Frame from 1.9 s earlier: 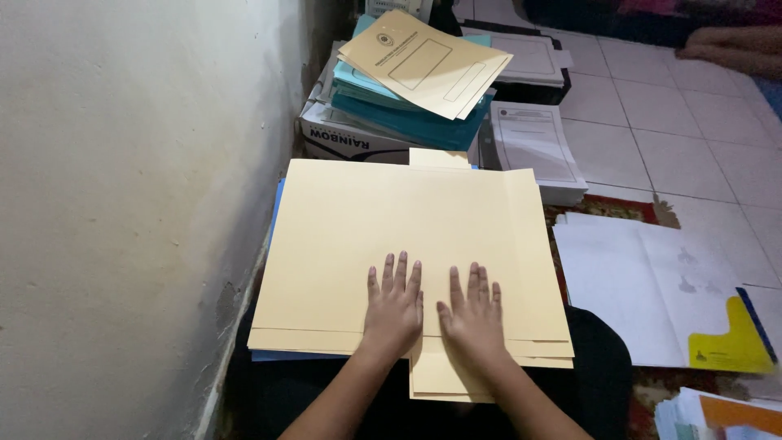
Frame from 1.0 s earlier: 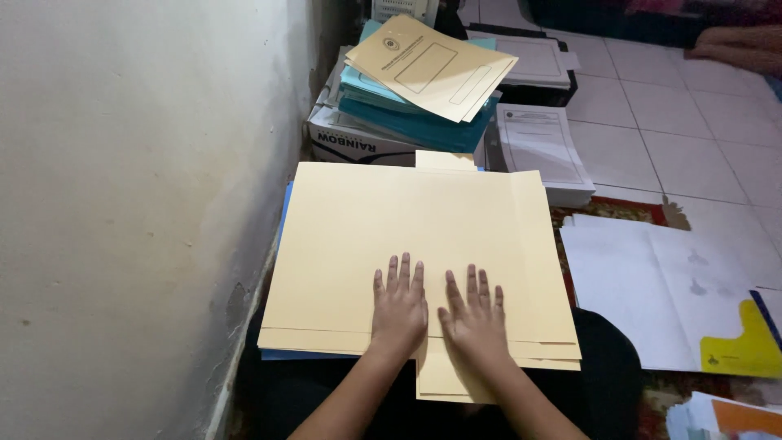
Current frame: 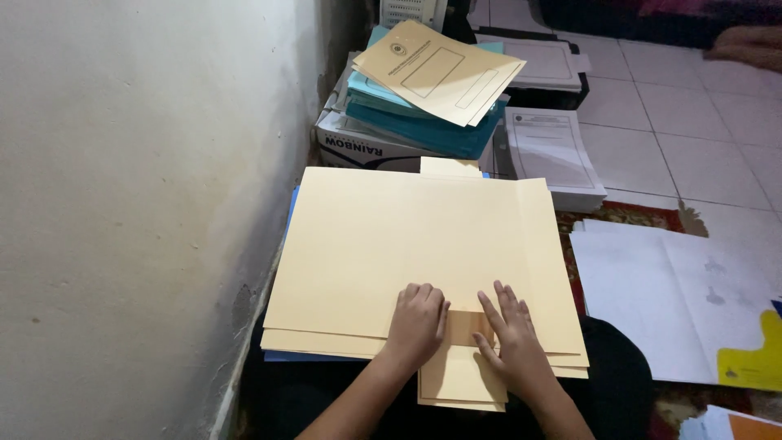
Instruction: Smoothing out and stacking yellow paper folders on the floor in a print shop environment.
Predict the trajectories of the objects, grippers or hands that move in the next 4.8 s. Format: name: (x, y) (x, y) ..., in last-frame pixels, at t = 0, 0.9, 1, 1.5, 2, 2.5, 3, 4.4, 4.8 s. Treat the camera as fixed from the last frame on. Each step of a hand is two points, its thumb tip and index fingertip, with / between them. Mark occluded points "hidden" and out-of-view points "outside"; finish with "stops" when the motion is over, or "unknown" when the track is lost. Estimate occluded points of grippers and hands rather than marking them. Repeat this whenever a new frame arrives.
yellow printed paper folder: (425, 257) (424, 253) (425, 250) (426, 264) (391, 257) (344, 268) (349, 264) (358, 264) (357, 266)
left hand: (447, 304)/(442, 308) (451, 336)/(469, 299) (421, 332)/(451, 299) (419, 341)/(442, 337) (430, 354)/(420, 327) (404, 339)/(417, 311) (428, 351)/(447, 336) (423, 357)/(447, 346) (415, 354)/(444, 346)
right hand: (475, 336)/(480, 292) (479, 326)/(471, 315) (497, 331)/(502, 307) (558, 315)/(543, 298) (458, 312)/(470, 269) (447, 315)/(440, 290) (455, 330)/(467, 291) (452, 326)/(468, 287) (455, 291)/(474, 257)

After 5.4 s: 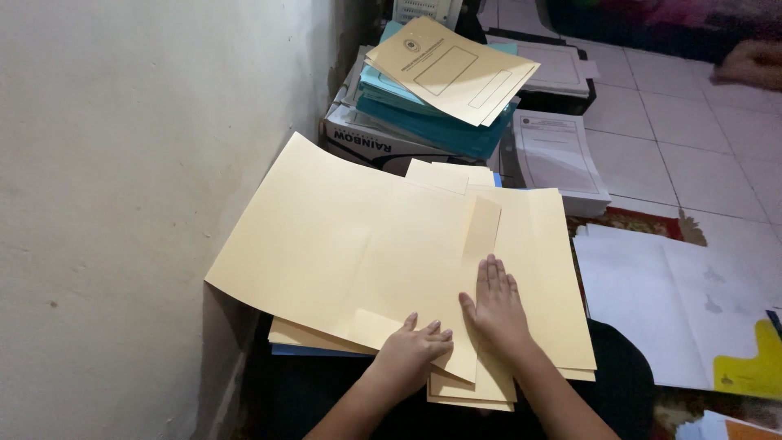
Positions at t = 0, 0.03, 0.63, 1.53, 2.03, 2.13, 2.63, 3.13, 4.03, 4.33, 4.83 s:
yellow printed paper folder: (364, 259) (365, 260) (364, 260) (364, 257) (363, 257) (363, 256) (365, 256) (390, 261) (453, 272) (448, 281) (449, 280)
left hand: (425, 354)/(450, 348) (425, 353)/(449, 349) (424, 352)/(450, 344) (437, 364)/(462, 333) (438, 360)/(460, 331) (439, 360)/(459, 332) (440, 359)/(458, 333) (429, 354)/(459, 338) (367, 235)/(351, 212) (425, 275)/(415, 253) (436, 269)/(423, 237)
right hand: (462, 293)/(484, 260) (462, 288)/(485, 256) (460, 304)/(483, 269) (463, 279)/(483, 244) (468, 261)/(487, 229) (464, 292)/(483, 257) (476, 234)/(494, 208) (564, 254)/(541, 236) (525, 285)/(557, 262) (506, 290)/(528, 267) (461, 300)/(474, 268)

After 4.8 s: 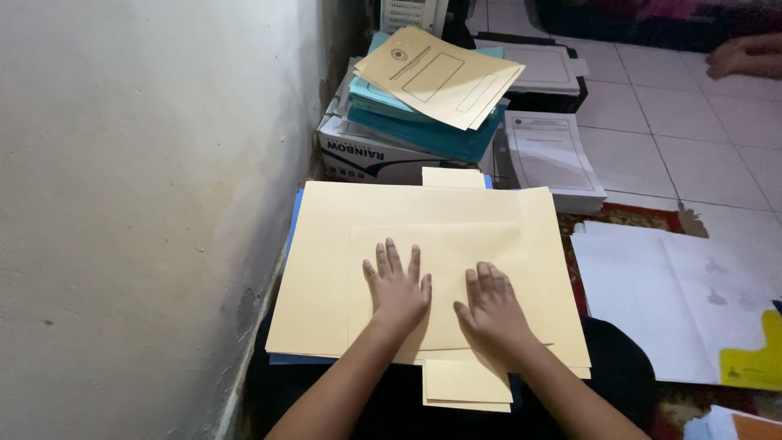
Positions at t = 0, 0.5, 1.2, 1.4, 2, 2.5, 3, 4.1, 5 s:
left hand: (429, 276)/(415, 244) (419, 263)/(405, 240) (413, 262)/(389, 240) (414, 261)/(391, 238) (411, 261)/(389, 238) (410, 262)/(389, 238) (411, 262)/(387, 233) (409, 262)/(390, 238) (397, 254)/(374, 233)
right hand: (455, 305)/(468, 273) (459, 241)/(473, 223) (496, 287)/(522, 264) (482, 263)/(506, 242) (412, 257)/(425, 227) (495, 250)/(518, 230) (477, 292)/(505, 261) (482, 275)/(503, 250) (476, 246)/(503, 230)

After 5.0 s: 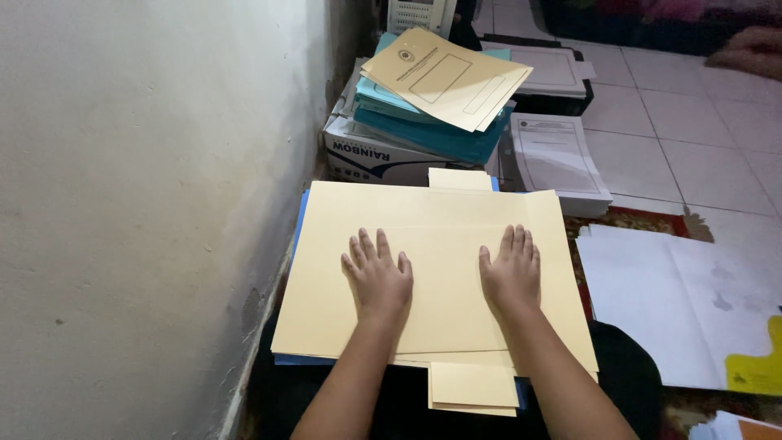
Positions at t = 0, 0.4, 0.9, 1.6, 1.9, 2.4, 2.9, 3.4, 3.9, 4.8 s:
left hand: (403, 255)/(380, 234) (392, 252)/(366, 236) (391, 254)/(372, 233) (391, 253)/(372, 233) (392, 252)/(375, 232) (450, 238)/(444, 219) (384, 231)/(372, 214) (385, 230)/(375, 211) (411, 267)/(400, 237) (377, 259)/(373, 238)
right hand: (482, 249)/(508, 233) (487, 274)/(514, 254) (401, 272)/(414, 237) (501, 283)/(523, 260) (500, 289)/(523, 265) (502, 288)/(526, 263) (488, 282)/(512, 256) (416, 256)/(425, 227) (509, 316)/(535, 282) (490, 287)/(514, 263)

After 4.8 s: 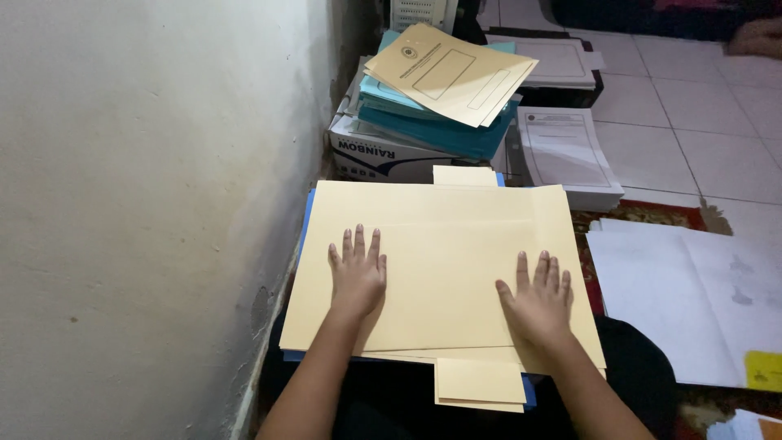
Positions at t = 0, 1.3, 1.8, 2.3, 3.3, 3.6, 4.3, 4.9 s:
yellow printed paper folder: (445, 281) (445, 281) (445, 281) (445, 281) (445, 281) (450, 285) (451, 243) (451, 237)
left hand: (383, 255)/(379, 234) (378, 256)/(370, 232) (371, 255)/(369, 233) (379, 255)/(369, 229) (409, 300)/(386, 261) (420, 319)/(396, 277) (403, 311)/(403, 291) (452, 302)/(436, 273)
right hand: (497, 281)/(522, 256) (418, 261)/(432, 231) (464, 240)/(486, 218) (513, 323)/(541, 293) (532, 314)/(564, 293) (564, 304)/(569, 310) (537, 323)/(518, 307) (501, 336)/(518, 342)

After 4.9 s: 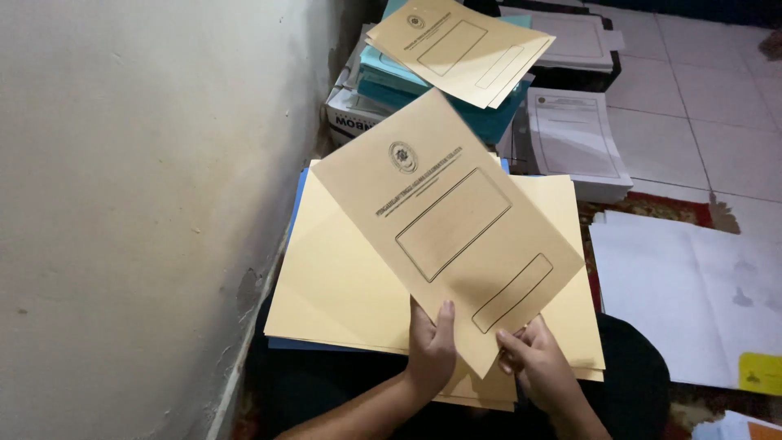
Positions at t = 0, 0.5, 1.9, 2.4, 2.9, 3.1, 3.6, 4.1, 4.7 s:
yellow printed paper folder: (450, 230) (523, 70) (466, 53) stops
left hand: (448, 299)/(432, 266) (454, 193)/(457, 203) (455, 193)/(456, 205) (460, 192)/(458, 209) (458, 199)/(457, 208) (467, 222)/(463, 218) (441, 377)/(454, 334) (448, 420)/(459, 339) (443, 348)/(442, 347)
right hand: (497, 333)/(514, 340) (554, 178)/(570, 157) unknown

